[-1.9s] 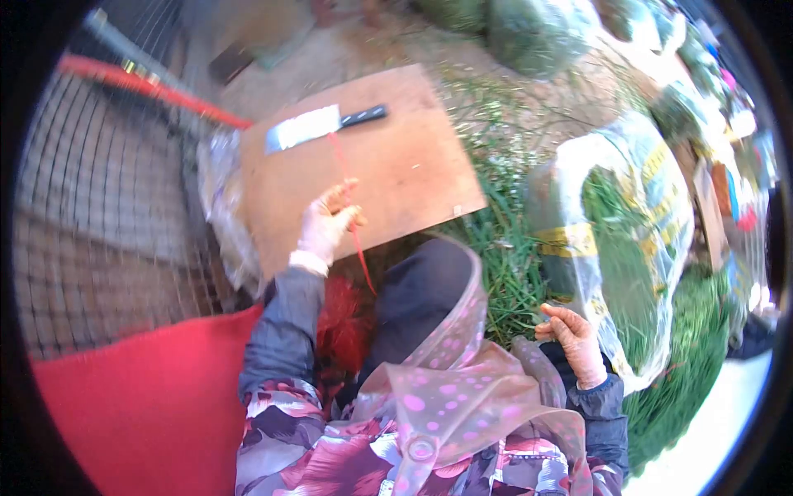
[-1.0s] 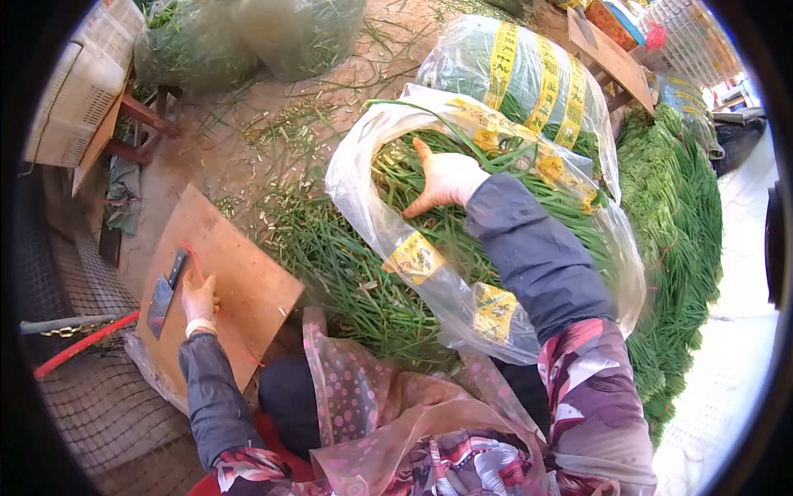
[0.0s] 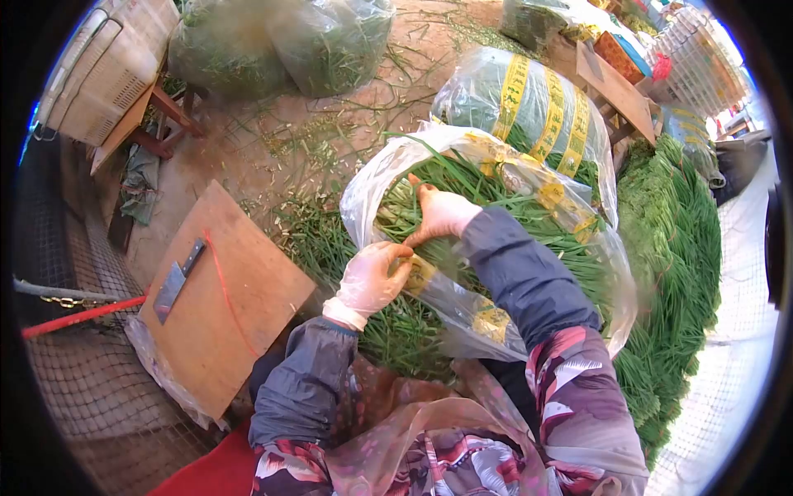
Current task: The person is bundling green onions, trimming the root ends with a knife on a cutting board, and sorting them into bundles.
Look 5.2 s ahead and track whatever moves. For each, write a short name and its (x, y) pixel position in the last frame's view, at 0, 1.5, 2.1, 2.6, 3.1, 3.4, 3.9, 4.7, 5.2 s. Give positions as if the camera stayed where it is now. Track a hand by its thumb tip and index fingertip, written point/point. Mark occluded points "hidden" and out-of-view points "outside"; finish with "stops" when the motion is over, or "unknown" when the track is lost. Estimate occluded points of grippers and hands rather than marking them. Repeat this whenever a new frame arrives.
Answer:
bunch of green onions: (452, 223) (563, 437) (684, 391) (667, 327) (688, 324) hidden (331, 390) (325, 406) (310, 414)
left hand: (408, 265)/(407, 254) (488, 425)/(591, 373) (601, 457)/(639, 393) (624, 407)/(644, 343) (561, 435)/(588, 381) outside/(542, 471) (349, 439)/(365, 410) outside/(330, 479) outside/(300, 479)
right hand: (409, 247)/(418, 178) (669, 439)/(638, 460) (684, 453)/(705, 327) (622, 404)/(649, 282) (668, 304)/(674, 237) unknown

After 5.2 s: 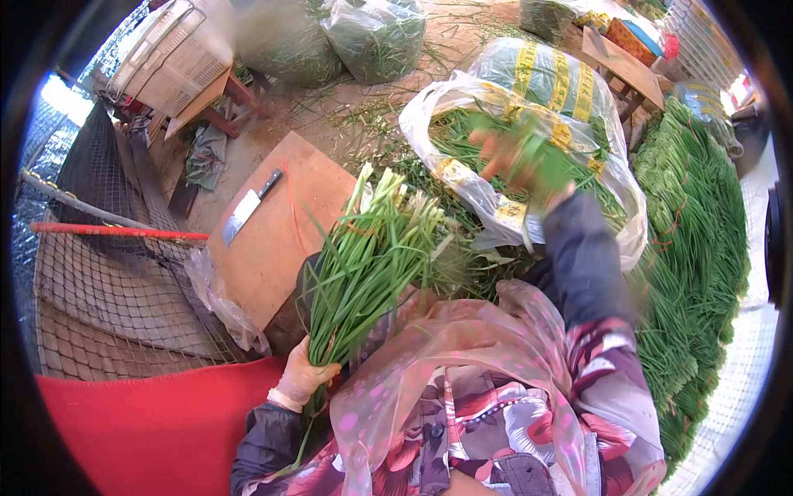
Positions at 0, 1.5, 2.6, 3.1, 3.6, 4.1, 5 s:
bunch of green onions: (359, 273) (363, 288) (326, 258) (365, 274) (344, 302) (335, 314) (241, 237)
left hand: (342, 364)/(336, 337) (336, 361)/(329, 342) (315, 360)/(307, 334) (325, 344)/(313, 314) (278, 349)/(283, 315) (262, 353)/(263, 317) (229, 351)/(206, 323)
right hand: (474, 191)/(466, 165) (440, 246)/(446, 228) (412, 173)/(410, 177) (412, 205)/(410, 207) (445, 226)/(439, 184) (448, 224)/(456, 223) (480, 179)/(471, 161)

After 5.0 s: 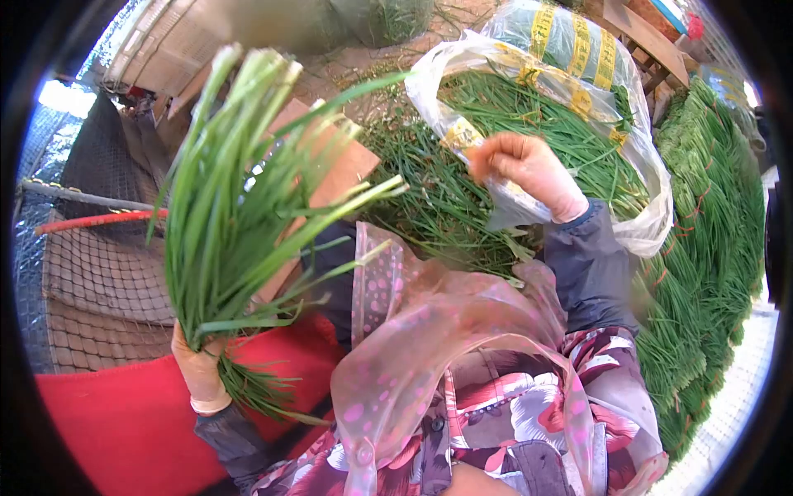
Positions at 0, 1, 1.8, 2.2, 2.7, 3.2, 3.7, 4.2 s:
bunch of green onions: (235, 223) (321, 319) (345, 298) (372, 312) (388, 328) (346, 276) (349, 273) (336, 282)
left hand: (228, 338)/(206, 310) (275, 350)/(272, 326) (311, 305)/(311, 257) (331, 329)/(331, 317) (336, 366)/(333, 334) (337, 374)/(346, 366) (355, 371)/(358, 341) (334, 371)/(340, 351)
right hand: (485, 152)/(475, 131) (384, 272)/(357, 260) (429, 269)/(388, 275) (418, 288)/(392, 268) (466, 276)/(459, 276) (526, 182)/(518, 179) (417, 258)/(421, 229) (474, 181)/(465, 164)

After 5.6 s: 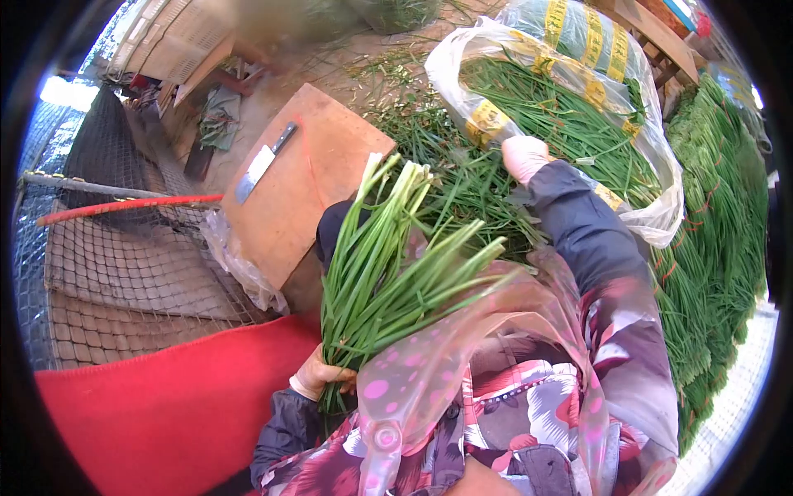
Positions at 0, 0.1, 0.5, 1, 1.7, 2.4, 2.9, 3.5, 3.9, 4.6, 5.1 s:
bunch of green onions: (378, 285) (368, 278) (334, 300) (376, 279) (383, 285) (387, 275) (385, 266) (395, 274) (389, 284) (369, 253) (389, 269)
left hand: (353, 376)/(363, 346) (343, 384)/(353, 351) (318, 393)/(326, 364) (344, 380)/(358, 348) (344, 379)/(356, 343) (356, 364)/(367, 332) (359, 355)/(358, 319) (354, 355)/(351, 319) (348, 360)/(344, 325) (356, 352)/(360, 322) (371, 353)/(375, 314)
right hand: (514, 160)/(514, 161) (511, 187)/(511, 189) (535, 220)/(536, 216) (416, 197)/(425, 182) (493, 153)/(490, 165) (427, 185)/(431, 188) (471, 166)/(479, 168) (449, 186)/(446, 158) (514, 194)/(520, 186) (443, 140)/(433, 108) (405, 186)/(404, 184)

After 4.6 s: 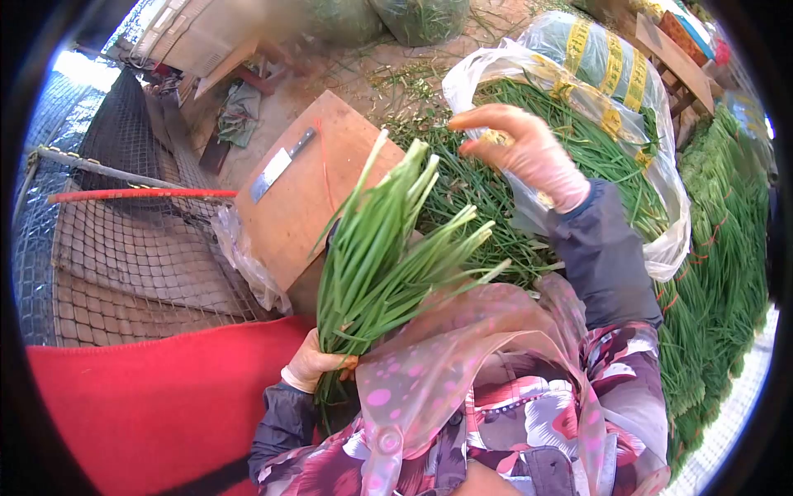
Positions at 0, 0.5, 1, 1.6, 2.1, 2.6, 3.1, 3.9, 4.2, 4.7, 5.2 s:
bunch of green onions: (375, 267) (393, 284) (360, 267) (357, 245) (359, 244) (350, 260) (249, 219) (373, 178) (467, 151) (517, 135) (469, 265)
left hand: (355, 361)/(361, 332) (369, 363)/(376, 326) (340, 365)/(351, 327) (342, 342)/(355, 323) (355, 339)/(359, 305) (352, 337)/(348, 285) (271, 333)/(279, 304) (386, 297)/(385, 243) (455, 257)/(436, 216) (357, 257)/(378, 202) (405, 201)/(430, 179)
right hand: (455, 166)/(448, 133) (415, 206)/(414, 203) (500, 214)/(493, 189) (492, 264)/(496, 274) (468, 208)/(454, 238) (497, 232)/(506, 242) (503, 238)/(504, 235) (489, 195)/(400, 173) (510, 170)/(436, 153) (534, 196)/(501, 159) (486, 295)/(472, 228)

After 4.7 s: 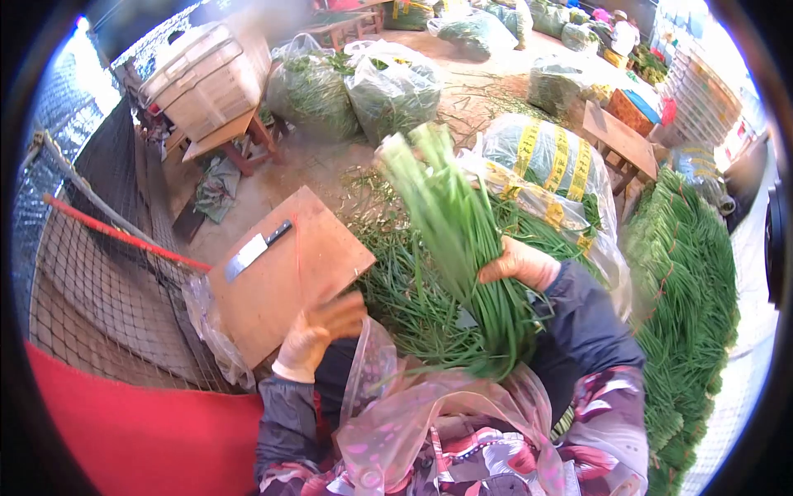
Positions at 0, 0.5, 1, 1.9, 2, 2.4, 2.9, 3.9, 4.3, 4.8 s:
bunch of green onions: (465, 242) (427, 343) (430, 347) (441, 360) (440, 358) (441, 352) (434, 348) (444, 359) (425, 359) (438, 363)
left hand: (339, 334)/(354, 293) (377, 293)/(396, 276) (388, 299)/(405, 274) (379, 290)/(396, 286) (371, 287)/(395, 282) (410, 304)/(410, 278) (411, 311)/(418, 277) (395, 289)/(409, 277) (370, 320)/(380, 306) (368, 317)/(372, 304)
right hand: (477, 287)/(452, 260) (443, 363)/(429, 315) (435, 320)/(423, 314) (402, 324)/(384, 301) (400, 314)/(391, 299) (411, 285)/(408, 281) (354, 266)/(349, 252) (408, 247)/(403, 245) (406, 294)/(392, 275) (442, 299)/(447, 293)

